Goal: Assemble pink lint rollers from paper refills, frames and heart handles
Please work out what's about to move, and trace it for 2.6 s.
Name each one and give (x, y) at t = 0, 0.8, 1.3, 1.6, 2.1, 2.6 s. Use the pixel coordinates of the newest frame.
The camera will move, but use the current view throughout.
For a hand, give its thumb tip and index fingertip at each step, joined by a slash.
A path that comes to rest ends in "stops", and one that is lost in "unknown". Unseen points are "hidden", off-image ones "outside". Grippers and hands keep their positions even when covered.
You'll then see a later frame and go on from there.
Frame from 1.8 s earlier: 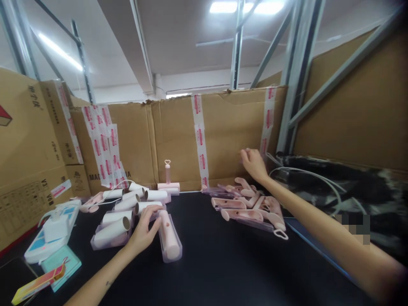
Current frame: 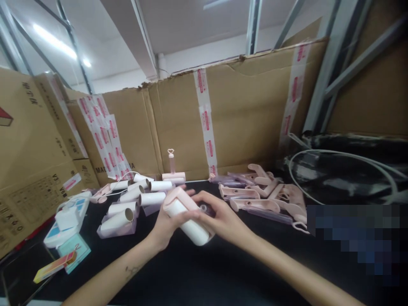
pink lint roller with white paper roll: (189, 218) (197, 255) (196, 254) (192, 255) (204, 222) (216, 207)
slim translucent purple tool: (204, 208) (242, 236) (242, 254) (236, 258) (233, 217) (233, 216)
left hand: (228, 209)/(223, 189) (249, 231)/(245, 228) (244, 228)/(237, 221) (244, 232)/(237, 223) (260, 199)/(253, 199) (265, 183)/(262, 183)
right hand: (235, 201)/(234, 197) (317, 242)/(284, 251) (292, 254)/(273, 261) (245, 247)/(242, 252) (259, 197)/(249, 202) (261, 193)/(257, 196)

